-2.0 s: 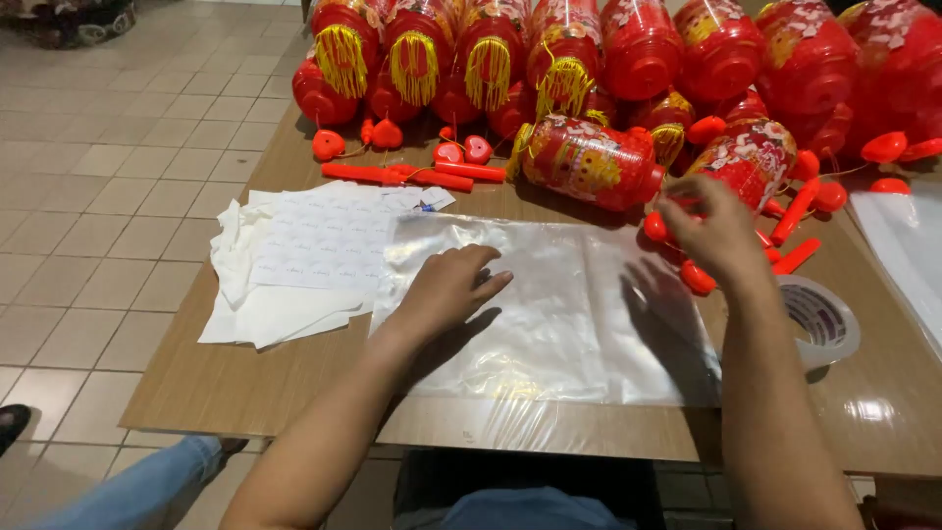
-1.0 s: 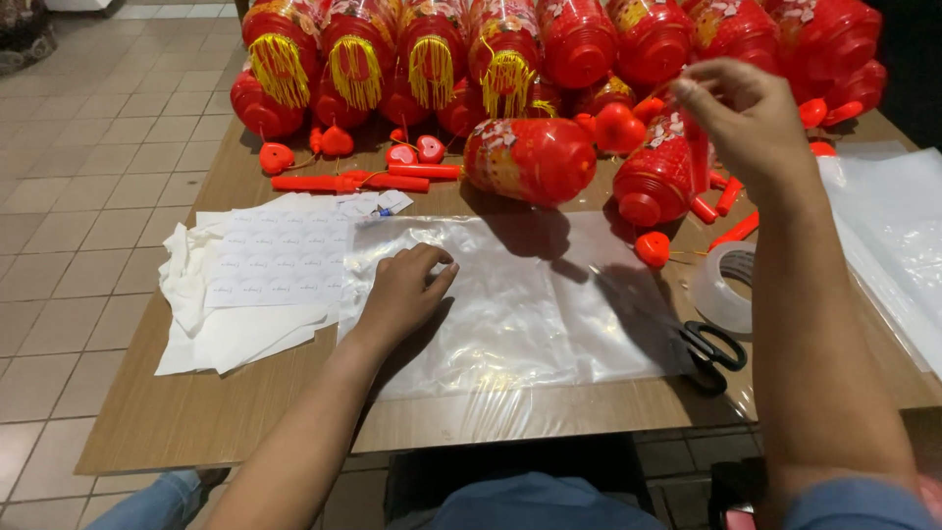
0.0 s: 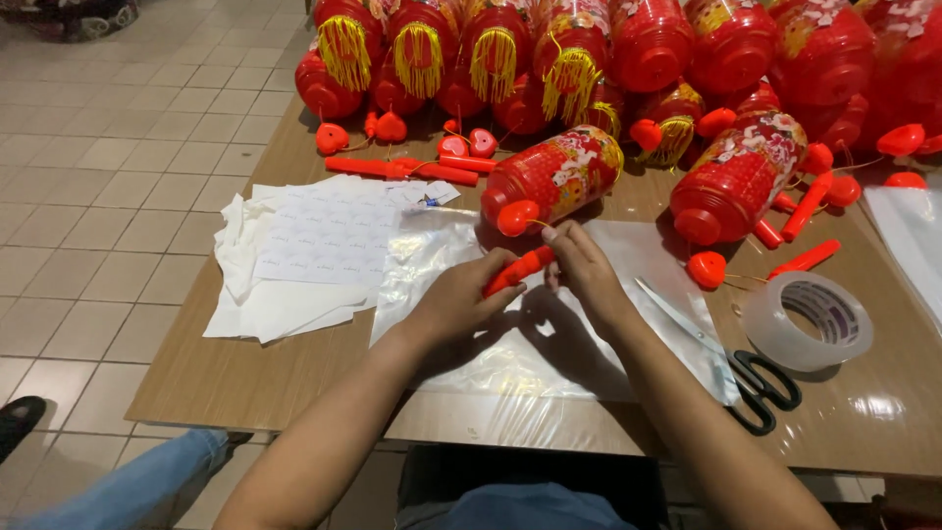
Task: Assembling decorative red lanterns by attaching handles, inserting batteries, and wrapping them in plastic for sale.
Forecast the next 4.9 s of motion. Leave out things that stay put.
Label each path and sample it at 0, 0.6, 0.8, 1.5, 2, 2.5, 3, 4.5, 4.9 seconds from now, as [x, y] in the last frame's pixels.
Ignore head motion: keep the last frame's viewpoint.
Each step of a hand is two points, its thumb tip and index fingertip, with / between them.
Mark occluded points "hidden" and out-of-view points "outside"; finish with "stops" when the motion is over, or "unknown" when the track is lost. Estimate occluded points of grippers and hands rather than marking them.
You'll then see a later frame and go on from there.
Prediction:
red lantern with gold tassel, cord and cap: [553, 180] [566, 181] [566, 181] [566, 181] [566, 181] [566, 181] [566, 181] [577, 195] [560, 179]
red plastic tube handle: [518, 271] [530, 288] [539, 271] [529, 281] [531, 282] [527, 292] [521, 288] [523, 293] [516, 282]
left hand: [520, 295]/[518, 268] [549, 307]/[531, 317] [522, 290]/[526, 269] [527, 302]/[522, 278] [523, 303]/[533, 270] [549, 314]/[552, 299] [525, 305]/[523, 309] [527, 301]/[515, 320] [524, 304]/[518, 294]
right hand: [547, 230]/[548, 250] [536, 260]/[565, 298] [556, 242]/[576, 289] [552, 246]/[572, 289] [550, 248]/[568, 294] [542, 256]/[565, 300] [524, 268]/[543, 298] [542, 305]/[530, 278] [548, 271]/[539, 258]

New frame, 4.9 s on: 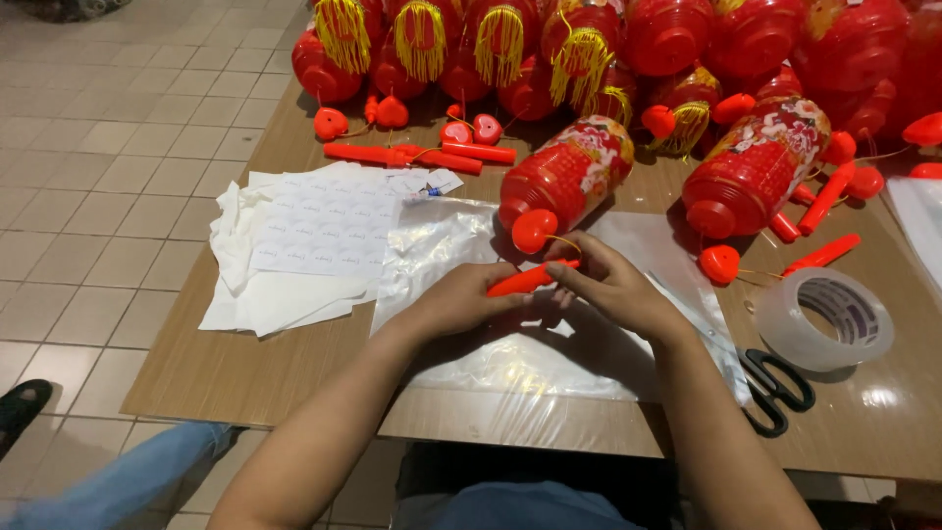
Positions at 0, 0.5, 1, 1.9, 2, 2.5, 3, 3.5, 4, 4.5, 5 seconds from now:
red lantern with gold tassel, cord and cap: [568, 174] [549, 173] [554, 184] [535, 184] [537, 184] [548, 189] [518, 179] [546, 184] [544, 181] [581, 186] [611, 164]
red plastic tube handle: [521, 281] [523, 291] [516, 300] [517, 272] [516, 278] [503, 304] [515, 285] [536, 266] [520, 265] [489, 231] [505, 255]
left hand: [529, 304]/[523, 293] [541, 318]/[533, 324] [519, 294]/[512, 328] [524, 288]/[521, 268] [538, 288]/[533, 286] [511, 294]/[489, 327] [517, 299]/[503, 312] [523, 276]/[530, 251] [511, 274]/[517, 249] [483, 244]/[477, 215] [499, 263]/[504, 239]
right hand: [554, 270]/[545, 256] [546, 293]/[546, 272] [555, 306]/[551, 280] [547, 270]/[547, 251] [549, 279]/[548, 255] [556, 301]/[551, 277] [541, 276]/[543, 277] [575, 229]/[581, 252] [588, 270]/[558, 232] [569, 286]/[572, 246] [560, 283]/[556, 256]

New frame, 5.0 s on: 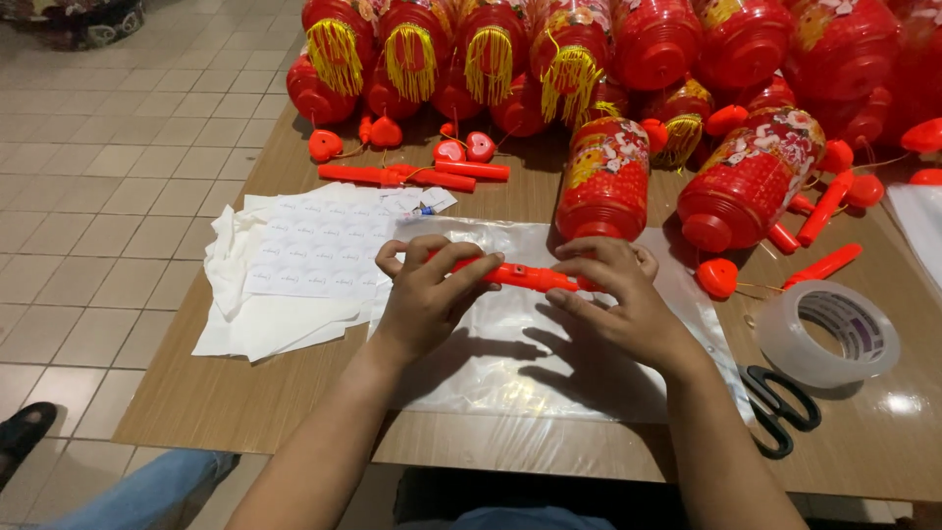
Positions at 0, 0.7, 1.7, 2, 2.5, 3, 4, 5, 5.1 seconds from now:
red plastic tube handle: [497, 272] [507, 282] [432, 215] [554, 296] [558, 295] [540, 295] [536, 272] [557, 259] [556, 259]
blue and white battery: [424, 211] [424, 211] [424, 211] [424, 211] [424, 211] [427, 206] hidden [427, 249] [427, 250]
left hand: [492, 281]/[496, 256] [502, 293]/[502, 265] [442, 238]/[433, 217] [538, 323]/[547, 298] [415, 208]/[418, 201] [423, 216]/[420, 205] [499, 257]/[506, 212] [429, 264]/[417, 250] [422, 271]/[417, 255]
right hand: [554, 301]/[549, 273] [547, 307]/[551, 294] [524, 337]/[534, 282] [529, 299]/[517, 278] [531, 307]/[541, 288] [542, 316]/[544, 296] [538, 293]/[529, 265] [551, 279]/[545, 254] [550, 280]/[545, 254]

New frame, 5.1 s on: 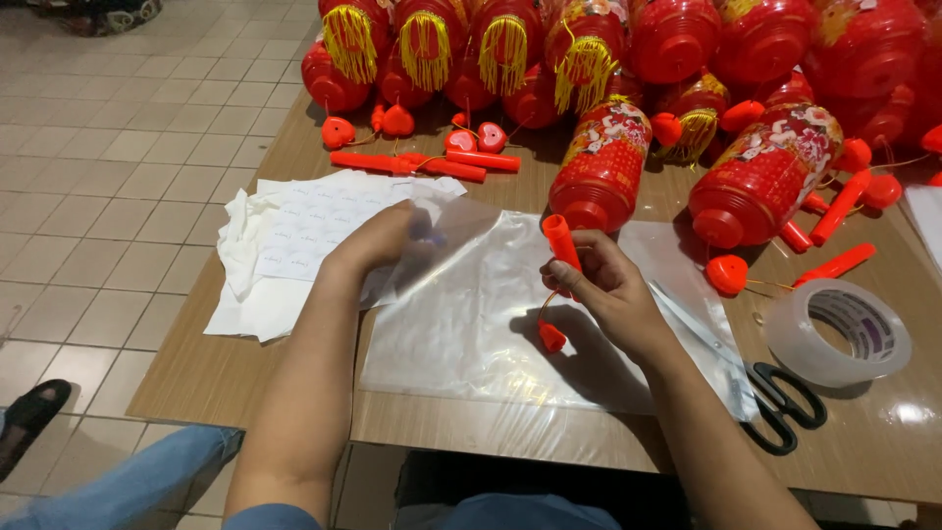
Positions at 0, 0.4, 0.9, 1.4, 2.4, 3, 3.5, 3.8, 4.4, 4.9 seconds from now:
red lantern with gold tassel, cord and cap: [602, 165] [602, 165] [602, 165] [602, 165] [602, 165] [602, 165] [647, 188] [833, 443] [669, 315] [648, 298]
red plastic tube handle: [562, 246] [559, 252] [544, 264] [544, 268] [498, 223] [494, 215] [495, 215] [488, 206] [490, 209] [481, 198]
blue and white battery: [434, 237] [389, 147] [505, 232] [500, 242] [479, 174] [506, 175] [517, 188] [507, 178] [516, 186] [502, 172]
left hand: [428, 257]/[424, 242] [397, 148]/[391, 138] [516, 243]/[515, 225] [509, 252]/[515, 238] [495, 197]/[511, 188] [499, 202]/[498, 187] [513, 220]/[505, 198] [504, 211]/[499, 188] [511, 215]/[505, 186] [502, 202]/[490, 177]
right hand: [556, 267]/[551, 242] [550, 272]/[550, 242] [542, 283]/[540, 253] [541, 285]/[539, 255] [562, 317]/[538, 297] [559, 296]/[536, 269] outside/[895, 38] [871, 41]/[835, 74] [581, 193]/[564, 171] [525, 323]/[512, 296]

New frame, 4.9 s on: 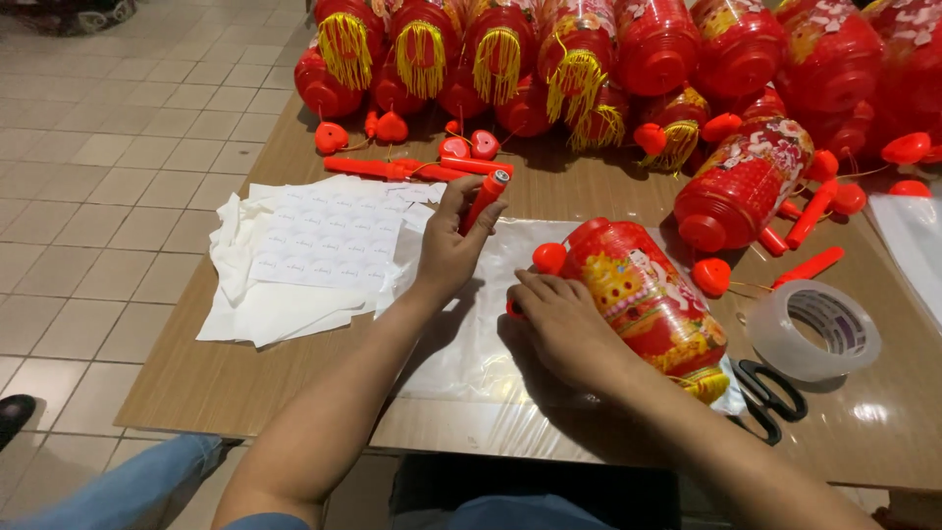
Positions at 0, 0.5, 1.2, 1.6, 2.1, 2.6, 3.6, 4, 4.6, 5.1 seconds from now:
red lantern with gold tassel, cord and cap: [643, 297] [689, 263] [687, 262] [687, 262] [687, 262] [687, 262] [687, 262] [687, 262] [688, 261] [685, 269]
red plastic tube handle: [481, 202] [507, 247] [518, 270] [523, 281] [524, 278] [509, 290] [533, 281] [531, 281] [537, 286] [525, 286]
blue and white battery: [502, 177] [539, 249] hidden hidden hidden hidden hidden hidden hidden [552, 286]
left hand: [503, 205]/[490, 181] [521, 262]/[530, 235] [520, 286]/[529, 264] [528, 291]/[533, 277] [530, 285]/[540, 278] [524, 278]/[533, 295] [542, 291]/[551, 272] [547, 292]/[558, 280] [541, 290]/[554, 287] [536, 296]/[544, 287]
right hand: [523, 324]/[509, 298] [556, 279]/[560, 257] [551, 289]/[548, 261] [553, 296]/[541, 270] [554, 295]/[549, 265] [554, 301]/[550, 272] [559, 277]/[550, 277] [560, 291]/[556, 275] [557, 289]/[547, 275] [552, 315]/[559, 283]

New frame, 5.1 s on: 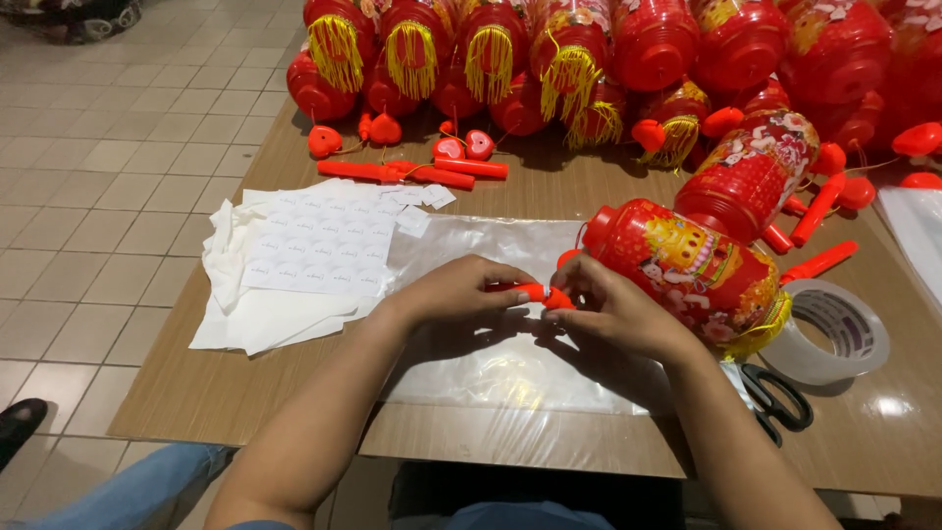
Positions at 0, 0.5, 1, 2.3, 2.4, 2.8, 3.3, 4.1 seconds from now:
red plastic tube handle: [518, 291] [518, 291] [521, 293] [530, 284] [530, 283] [533, 284] [535, 280] [542, 282]
left hand: [529, 303]/[539, 292] [527, 305]/[538, 291] [531, 312]/[540, 297] [540, 303]/[533, 276] [529, 286]/[527, 267] [525, 305]/[531, 281] [533, 292]/[529, 273] [525, 305]/[534, 282]
right hand: [547, 321]/[554, 288] [553, 311]/[547, 282] [550, 309]/[545, 283] [561, 283]/[550, 285] [555, 285]/[546, 285] [560, 291]/[551, 284] [559, 285]/[550, 286] [557, 280]/[550, 287]

